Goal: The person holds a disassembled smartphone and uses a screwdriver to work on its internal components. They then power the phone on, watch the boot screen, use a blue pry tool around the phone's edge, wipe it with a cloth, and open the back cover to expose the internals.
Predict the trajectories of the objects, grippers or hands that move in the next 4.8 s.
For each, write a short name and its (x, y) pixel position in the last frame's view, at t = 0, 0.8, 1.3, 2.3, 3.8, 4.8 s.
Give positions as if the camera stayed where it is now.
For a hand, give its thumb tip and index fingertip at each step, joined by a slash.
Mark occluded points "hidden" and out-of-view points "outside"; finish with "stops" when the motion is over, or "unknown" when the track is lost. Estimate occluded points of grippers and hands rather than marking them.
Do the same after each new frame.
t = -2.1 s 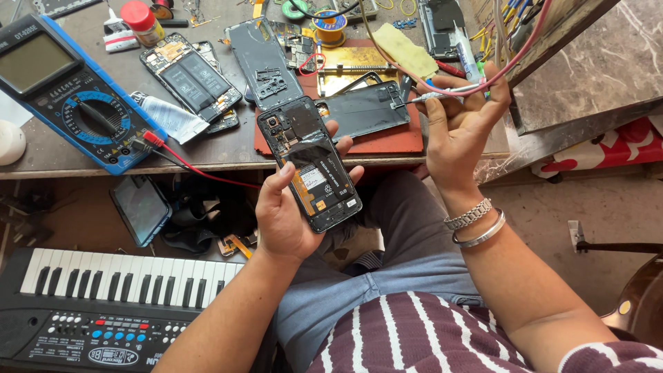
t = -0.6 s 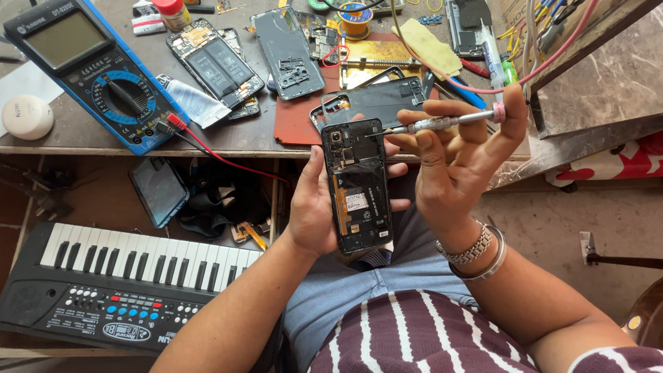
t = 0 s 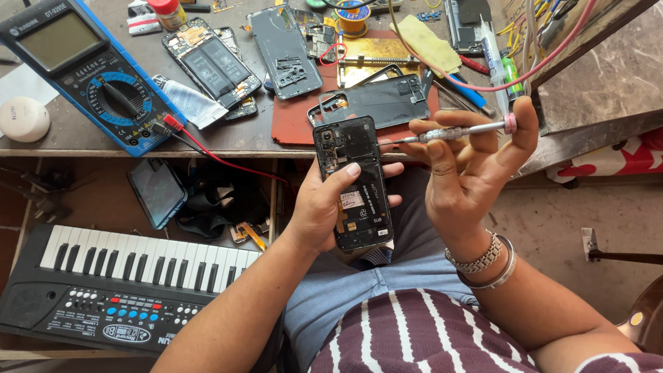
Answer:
black Redmi smartphone with open back: (353, 184) (344, 178) (319, 161) (305, 128) (311, 131) (310, 132)
silver screwdriver with pink cap: (451, 133) (492, 105) (466, 120) (411, 149) (412, 154) (384, 179)
left hand: (356, 166)/(369, 136) (345, 160)/(358, 128) (280, 135)/(316, 104) (298, 147)/(321, 102) (348, 176)/(330, 113) (337, 181)/(326, 114)
right hand: (437, 143)/(524, 105) (476, 109)/(550, 87) (447, 130)/(520, 96) (396, 167)/(459, 111) (391, 170)/(461, 121) (398, 188)/(407, 169)

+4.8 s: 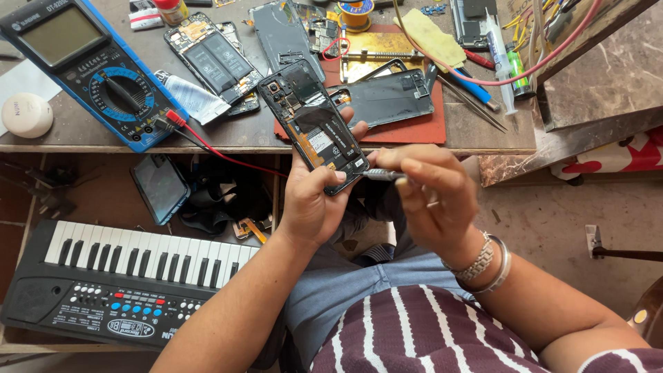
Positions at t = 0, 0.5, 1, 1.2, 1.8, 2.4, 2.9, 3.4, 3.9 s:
black Redmi smartphone with open back: (313, 127) (313, 127) (316, 128) (315, 128) (309, 125) (320, 134) (324, 136) (338, 144) (321, 135)
silver screwdriver with pink cap: (387, 175) (395, 160) (396, 170) (396, 166) (480, 116) (480, 77) (478, 77) (481, 78) (472, 79)
left hand: (340, 177)/(329, 110) (337, 178)/(330, 110) (336, 180)/(328, 108) (333, 180)/(328, 108) (329, 176)/(324, 105) (329, 172)/(332, 106) (330, 171)/(335, 107) (336, 169)/(349, 111) (315, 163)/(333, 102)
right hand: (401, 184)/(410, 165) (399, 184)/(427, 142) (400, 168)/(430, 147) (387, 179)/(423, 138) (462, 124)/(538, 90) (460, 86)/(532, 55) (460, 86)/(530, 56) (462, 87)/(542, 49) (448, 86)/(470, 54)

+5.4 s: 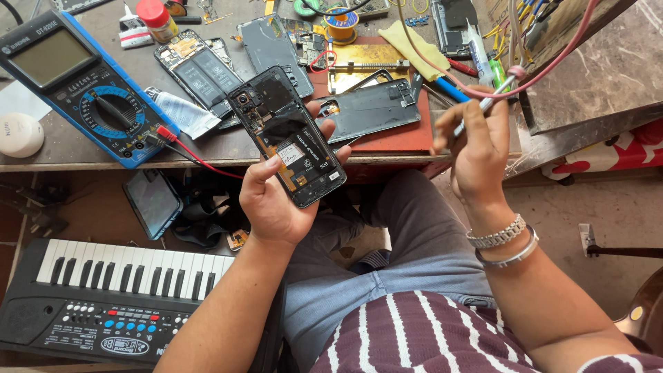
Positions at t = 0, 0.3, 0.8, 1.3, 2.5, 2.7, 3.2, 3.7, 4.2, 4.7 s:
black Redmi smartphone with open back: (287, 137) (287, 137) (287, 138) (284, 137) (176, 118) (156, 117) (158, 118) (166, 120) (172, 120) (206, 120)
silver screwdriver with pink cap: (484, 105) (469, 126) (431, 97) (418, 86) (398, 110) (374, 92) (278, 54) (246, 68) (241, 73) (391, 118)
dark grey phone back cover: (374, 110) (374, 110) (367, 111) (371, 112) (321, 127) (301, 101) (223, 68) (208, 73) (204, 72) (217, 77)
left hand: (276, 159)/(295, 102) (276, 159)/(294, 103) (276, 159)/(296, 103) (274, 159)/(295, 101) (157, 145)/(161, 77) (133, 148)/(137, 80) (137, 149)/(141, 84) (144, 148)/(148, 83) (150, 148)/(155, 81) (186, 140)/(202, 84)
right hand: (474, 104)/(472, 92) (452, 133)/(448, 129) (407, 108)/(410, 86) (402, 135)/(405, 86) (360, 153)/(389, 120) (347, 136)/(377, 109) (257, 102)/(293, 75) (234, 111)/(268, 86) (226, 111)/(260, 84) (388, 124)/(386, 114)

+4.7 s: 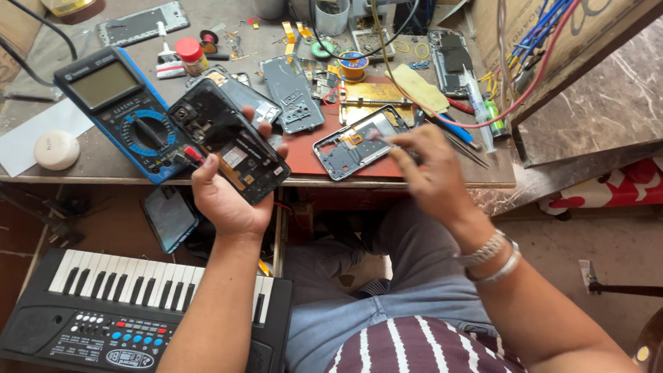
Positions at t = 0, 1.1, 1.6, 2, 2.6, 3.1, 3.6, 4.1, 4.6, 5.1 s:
black Redmi smartphone with open back: (229, 141) (283, 152) (343, 184) (360, 178) (360, 154) (326, 136) (305, 69) (290, 70) (302, 79) (308, 77)
silver screwdriver with pink cap: (396, 146) (449, 137) stops
left hand: (211, 158)/(227, 110) (271, 163)/(294, 123) (305, 180)/(347, 154) (354, 171)/(331, 143) (352, 183)/(322, 128) (322, 167)/(287, 117) (325, 139)/(281, 79) (321, 148)/(267, 89) (320, 152)/(285, 100) (321, 151)/(287, 100)
right hand: (393, 152)/(391, 143) (470, 129)/(473, 125) (471, 151)/(472, 140) (381, 232)/(387, 169) (391, 192)/(390, 136) (359, 168)/(354, 110) (330, 104)/(314, 69) (320, 109)/(317, 44) (330, 116)/(329, 59) (336, 119)/(339, 52)

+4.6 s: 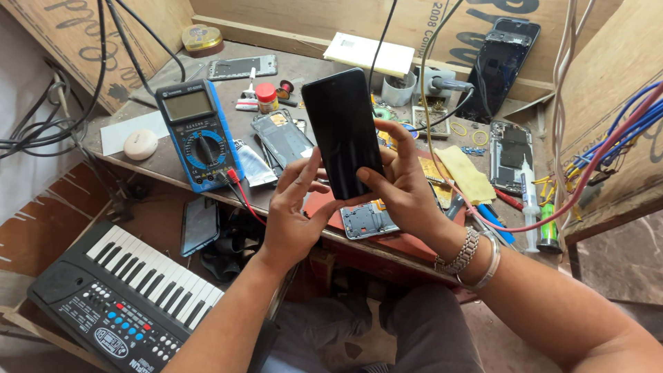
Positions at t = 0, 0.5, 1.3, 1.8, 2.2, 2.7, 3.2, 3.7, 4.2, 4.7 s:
right hand: (360, 173)/(373, 122) (364, 177)/(384, 118) stops

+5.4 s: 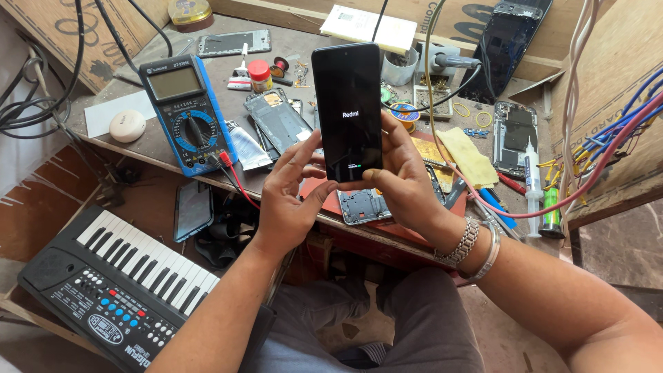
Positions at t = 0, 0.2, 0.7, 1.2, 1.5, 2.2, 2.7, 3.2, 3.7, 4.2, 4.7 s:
black Redmi smartphone with open back: (348, 113) (348, 112) (349, 110) (350, 109) (350, 109) (356, 110) (355, 110) (324, 157) (323, 158) (356, 114) (364, 116)
left hand: (336, 186)/(320, 130) (336, 185)/(319, 132) (336, 184)/(320, 134) (339, 184)/(322, 133) (337, 184)/(321, 133) (339, 184)/(326, 135) (337, 184)/(324, 135) (199, 156)/(285, 105) (196, 161)/(288, 107) (340, 188)/(285, 113) (350, 199)/(331, 136)
right hand: (366, 174)/(373, 105) (360, 181)/(373, 105) (350, 177)/(371, 104) (387, 143)/(371, 103) (350, 172)/(370, 103) (359, 160)/(368, 110) (364, 159)/(371, 112) (358, 186)/(342, 148) (356, 183)/(339, 147) (369, 155)/(373, 111) (371, 158)/(376, 116)

